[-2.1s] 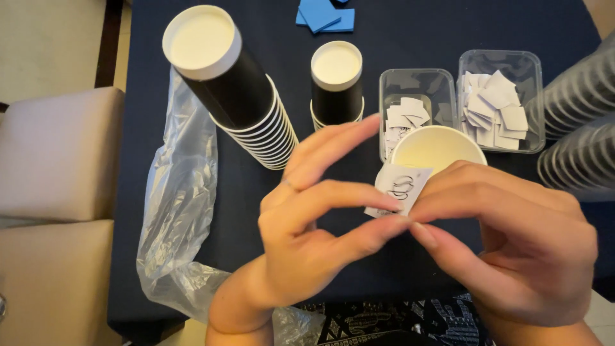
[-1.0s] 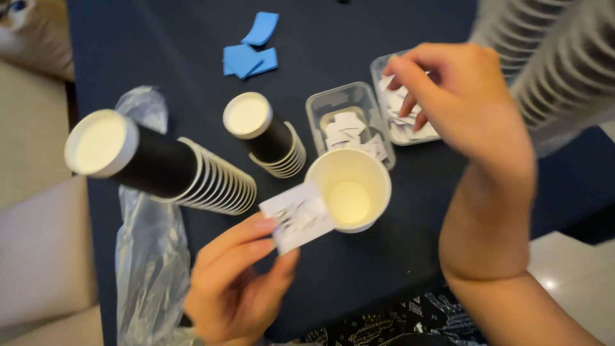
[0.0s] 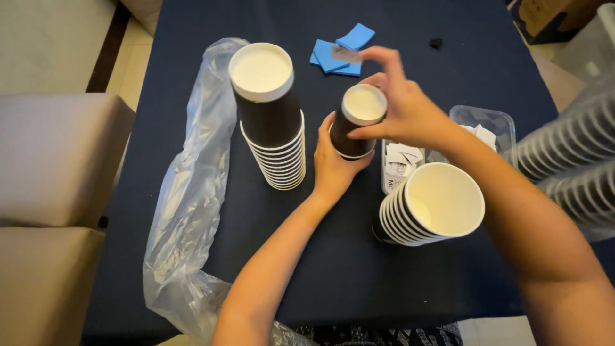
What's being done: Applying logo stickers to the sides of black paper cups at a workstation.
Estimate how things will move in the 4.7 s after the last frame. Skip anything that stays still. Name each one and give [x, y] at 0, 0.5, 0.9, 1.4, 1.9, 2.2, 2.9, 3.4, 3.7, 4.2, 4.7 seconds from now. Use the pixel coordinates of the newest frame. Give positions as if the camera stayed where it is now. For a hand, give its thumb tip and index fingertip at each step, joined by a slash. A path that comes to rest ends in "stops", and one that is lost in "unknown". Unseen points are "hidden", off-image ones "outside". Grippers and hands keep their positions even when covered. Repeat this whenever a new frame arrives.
white MC Coffee logo sticker: [347, 54] [419, 115] [519, 200] [454, 226] [449, 220] [447, 223] [447, 217] hidden hidden hidden hidden
black paper cup: [359, 120] [511, 113] [389, 158] [425, 178] [433, 186] [435, 188] [448, 198] [463, 187] [494, 192] [490, 171] [466, 186]
left hand: [371, 155]/[332, 115] [368, 160]/[370, 119] [406, 187]/[392, 139] [421, 203]/[396, 132] [429, 219]/[398, 137] [442, 249]/[404, 142] [437, 226]/[416, 148] [462, 242]/[422, 148] [470, 257]/[445, 161] [432, 209]/[390, 120] [410, 200]/[386, 135]
right hand: [353, 137]/[366, 60] [466, 169]/[611, 124] [486, 252]/[521, 189] [473, 215]/[478, 213] [457, 209]/[477, 211] [456, 212]/[481, 216] [472, 222]/[531, 219] [448, 241]/[596, 178] [523, 260]/[579, 127] [471, 236]/[556, 110] [418, 140]/[409, 138]

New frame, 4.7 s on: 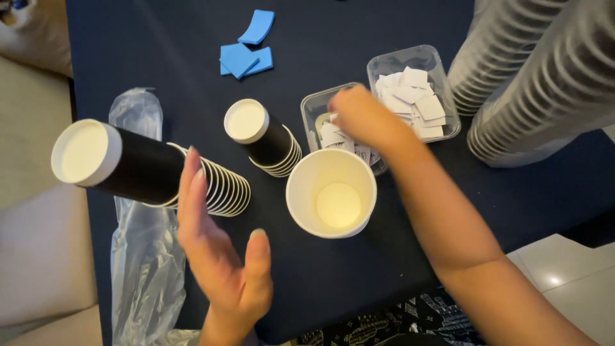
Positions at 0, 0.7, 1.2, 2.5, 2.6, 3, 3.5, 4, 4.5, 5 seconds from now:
white MC Coffee logo sticker: hidden [318, 88] [276, 236] [256, 253] [256, 253] [259, 254] [258, 255] [259, 255] [275, 240] [244, 254]
left hand: [253, 234]/[198, 178] [253, 238]/[263, 219] [267, 260]/[265, 246] [284, 276]/[247, 248] [284, 275]/[248, 248] [285, 277]/[250, 249] [286, 278]/[250, 250] [287, 278]/[251, 251] [300, 278]/[273, 234] [212, 268]/[221, 251]
right hand: [339, 114]/[333, 114] [337, 87]/[318, 73] [309, 238]/[306, 212] [298, 261]/[296, 257] [297, 261]/[297, 259] [296, 261]/[299, 259] [301, 266]/[296, 257] [299, 260]/[299, 258] [308, 258]/[310, 255] [345, 221]/[337, 205]

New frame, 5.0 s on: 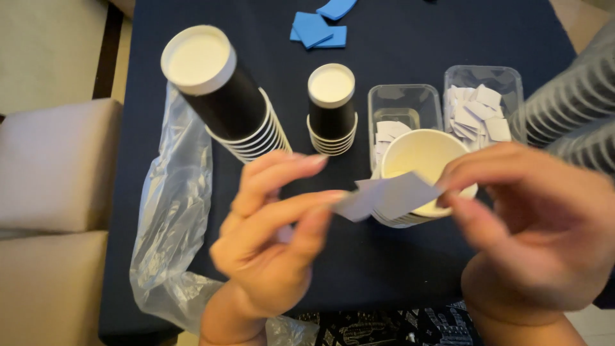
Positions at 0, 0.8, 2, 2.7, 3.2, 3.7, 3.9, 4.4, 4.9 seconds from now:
white MC Coffee logo sticker: [357, 204] [301, 188] [545, 87] [388, 17] [415, 44] [466, 97] [451, 102] [530, 227] [379, 257]
black paper cup: [332, 101] [332, 101] [332, 101] [372, 110] [475, 31] [360, 260] [376, 276] [366, 177] [367, 198]
short stack of upside-down black cups: [332, 135] [332, 135] [323, 129] [335, 131] [328, 114] [332, 122] stops
left hand: [322, 208]/[330, 195] [263, 205]/[272, 201] [345, 134]/[288, 95] [356, 150]/[325, 82] [353, 142]/[306, 87] [382, 274]/[367, 143] [311, 221]/[387, 194] [389, 243]/[300, 135] [393, 281]/[298, 126]
right hand: [453, 201]/[449, 184] [547, 85]/[535, 86] [586, 102]/[565, 87] [378, 132]/[407, 38] [513, 64]/outside [482, 259]/[514, 119] [496, 240]/[462, 144] [560, 247]/[522, 197] [410, 239]/[419, 243]

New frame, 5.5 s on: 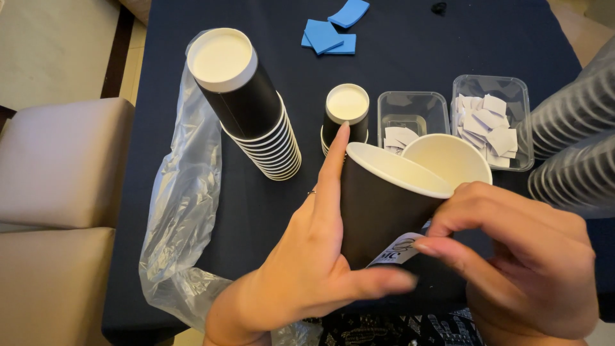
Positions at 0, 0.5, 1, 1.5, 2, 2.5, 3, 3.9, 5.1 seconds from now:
white MC Coffee logo sticker: [398, 250] [384, 236] [386, 243] [474, 237] hidden hidden hidden hidden hidden
black paper cup: [389, 207] [384, 207] [387, 201] [518, 168] [445, 164] stops
white MC Coffee logo sticker: hidden hidden hidden hidden hidden hidden [399, 117] [405, 210] [371, 227]
left hand: [405, 280]/[339, 126] [367, 224]/[323, 129] [363, 236]/[315, 126] [369, 271]/[336, 142] [355, 232]/[313, 135] [358, 230]/[310, 144] [357, 224]/[326, 148] [388, 225]/[391, 209] [398, 245]/[373, 216]
right hand: [420, 245]/[433, 244] [397, 246]/[476, 194] [430, 232]/[513, 168] [540, 240]/[562, 81] [544, 223]/[595, 48] [404, 145]/[405, 144] [419, 112]/[403, 108] [430, 227]/[440, 210] [423, 248]/[412, 237]

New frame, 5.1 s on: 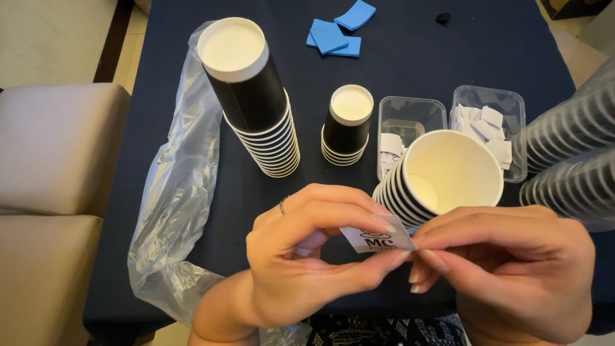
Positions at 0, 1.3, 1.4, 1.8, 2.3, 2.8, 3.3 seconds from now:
white MC Coffee logo sticker: [379, 235] [379, 235] [379, 235] [382, 237] [384, 236] [424, 219] [368, 221]
left hand: [406, 255]/[384, 225] [407, 263]/[385, 223] [408, 264]/[384, 225] [409, 271]/[387, 224] [408, 269]/[390, 221] [412, 245]/[410, 224] [330, 237]/[330, 230]
right hand: [429, 259]/[418, 247] [427, 260]/[419, 250] [426, 260]/[418, 250] [429, 266]/[425, 260] [429, 264]/[425, 261] [421, 239]/[428, 243] [609, 101]/[600, 110]

